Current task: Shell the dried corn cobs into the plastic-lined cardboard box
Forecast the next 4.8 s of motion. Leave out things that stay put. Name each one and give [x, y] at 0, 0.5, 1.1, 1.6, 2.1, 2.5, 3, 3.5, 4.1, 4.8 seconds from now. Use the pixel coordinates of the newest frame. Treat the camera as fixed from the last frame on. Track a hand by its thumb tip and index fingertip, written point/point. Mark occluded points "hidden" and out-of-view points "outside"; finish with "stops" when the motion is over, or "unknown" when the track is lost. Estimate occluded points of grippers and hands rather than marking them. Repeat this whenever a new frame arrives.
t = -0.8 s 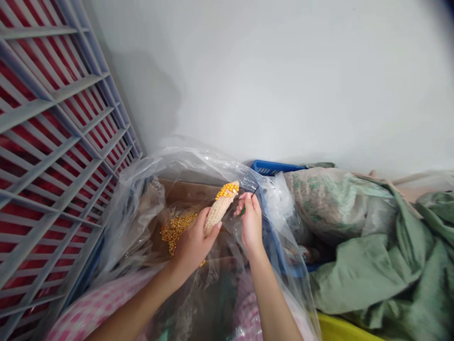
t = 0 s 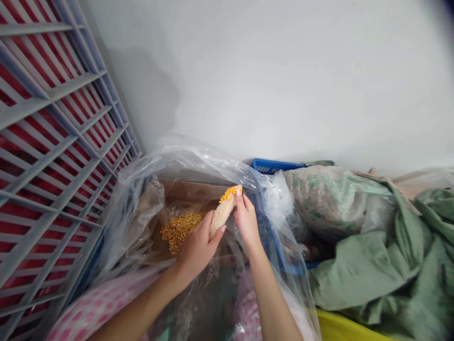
small green-handled pick tool: [243, 196] [239, 195] hidden hidden hidden hidden hidden [232, 199] hidden hidden
left hand: [222, 226]/[219, 213] [220, 228]/[214, 213] [218, 226]/[212, 212] [216, 231]/[214, 216] [216, 232]/[215, 217] [215, 229]/[212, 214] [215, 229]/[210, 215] [211, 233]/[213, 218] [218, 232]/[217, 213] [220, 234]/[217, 215]

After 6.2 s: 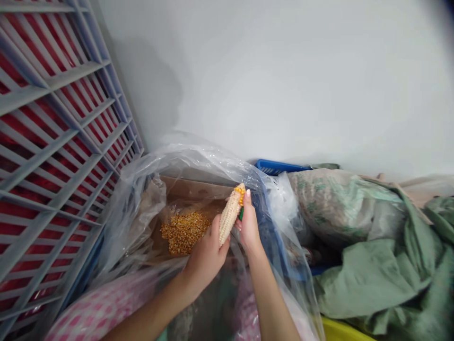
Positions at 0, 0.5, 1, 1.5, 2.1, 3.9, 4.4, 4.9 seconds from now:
dried corn cob: [227, 221] [225, 224] [225, 222] [228, 224] [228, 225] [232, 230] [222, 220] [228, 236]
small green-handled pick tool: [241, 210] hidden hidden hidden hidden hidden [262, 212] [258, 215]
left hand: [224, 238]/[222, 217] [221, 240]/[217, 221] [224, 238]/[222, 219] [223, 240]/[221, 219] [225, 240]/[223, 220] [239, 243]/[236, 226] [231, 230]/[228, 222] [241, 242]/[231, 243]
right hand: [244, 193]/[227, 203] [233, 196]/[225, 202] [241, 194]/[227, 200] stops

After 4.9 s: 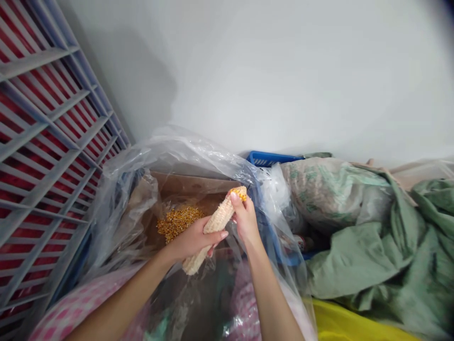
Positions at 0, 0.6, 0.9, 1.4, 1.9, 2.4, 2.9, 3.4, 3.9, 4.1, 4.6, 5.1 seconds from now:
small green-handled pick tool: [244, 205] [239, 209] [237, 211] [238, 208] [236, 207] [238, 209] [237, 210] [235, 213] [235, 212] [239, 210] [235, 209] [229, 210]
left hand: [227, 232]/[220, 233] [226, 231]/[221, 230] [227, 230]/[222, 228] [226, 230]/[222, 227] [225, 231]/[222, 229] [226, 233]/[220, 232] [224, 234]/[223, 236] [218, 235]/[224, 239] [215, 234]/[222, 244] [227, 232]/[227, 234] [222, 225]/[215, 221] [221, 226]/[214, 224]
right hand: [229, 195]/[228, 197] [222, 195]/[227, 197] [237, 188]/[228, 197] [237, 189]/[228, 197] [240, 187]/[229, 197] [237, 192]/[228, 199] [241, 190]/[228, 198] [238, 193]/[226, 197] [235, 193]/[225, 197] [245, 190]/[227, 198] [237, 187]/[224, 198] [230, 193]/[224, 195]

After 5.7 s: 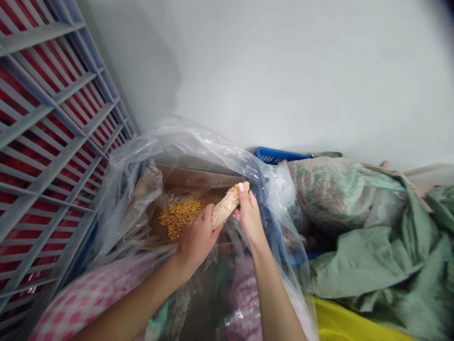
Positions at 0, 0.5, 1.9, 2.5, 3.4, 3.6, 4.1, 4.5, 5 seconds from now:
dried corn cob: [221, 213] [226, 222] [224, 213] [225, 211] [223, 220] [221, 222] [221, 228] [213, 230] [213, 238]
left hand: [222, 220]/[215, 210] [236, 228]/[235, 214] [225, 223]/[218, 209] [229, 222]/[222, 210] [235, 228]/[230, 218] [235, 228]/[231, 218] [235, 233]/[233, 224] [212, 202]/[231, 234] [213, 201]/[243, 233]
right hand: [238, 186]/[232, 194] [257, 189]/[238, 189] [246, 182]/[233, 194] [248, 185]/[229, 189] [247, 188]/[233, 192] [257, 189]/[234, 188] [250, 185]/[236, 192] [247, 185]/[237, 194] [234, 189]/[232, 195]

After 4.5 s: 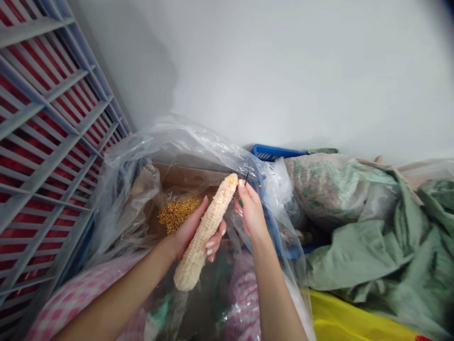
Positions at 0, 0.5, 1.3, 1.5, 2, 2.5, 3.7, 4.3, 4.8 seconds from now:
dried corn cob: [209, 226] [209, 235] [206, 234] [205, 233] [219, 221] [217, 223] [216, 225] [217, 231] [218, 230]
left hand: [208, 199]/[227, 230] [209, 198]/[239, 228] [216, 227]/[206, 241] [219, 209]/[224, 234] [217, 204]/[226, 234] [218, 206]/[226, 236] [220, 210]/[226, 240] [229, 229]/[228, 257] [230, 228]/[230, 253]
right hand: [242, 182]/[232, 191] [229, 185]/[227, 192] [225, 188]/[218, 191] [225, 188]/[218, 190] [243, 182]/[232, 190] [227, 188]/[230, 189] [229, 191]/[226, 188] [240, 185]/[222, 195] [238, 186]/[225, 194]

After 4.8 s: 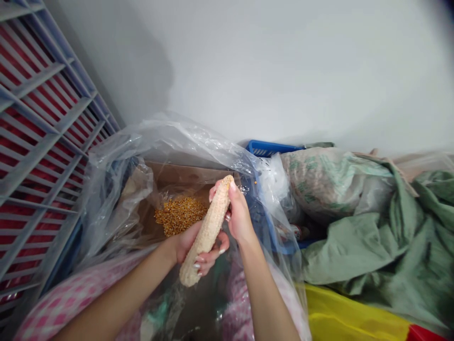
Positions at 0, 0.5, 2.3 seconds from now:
dried corn cob: [209, 229] [205, 230] [258, 194]
left hand: [222, 227]/[222, 252] [219, 229]/[220, 252] [227, 293]/[222, 257]
right hand: [228, 183]/[215, 192] [224, 189]/[214, 184] [264, 193]/[261, 192]

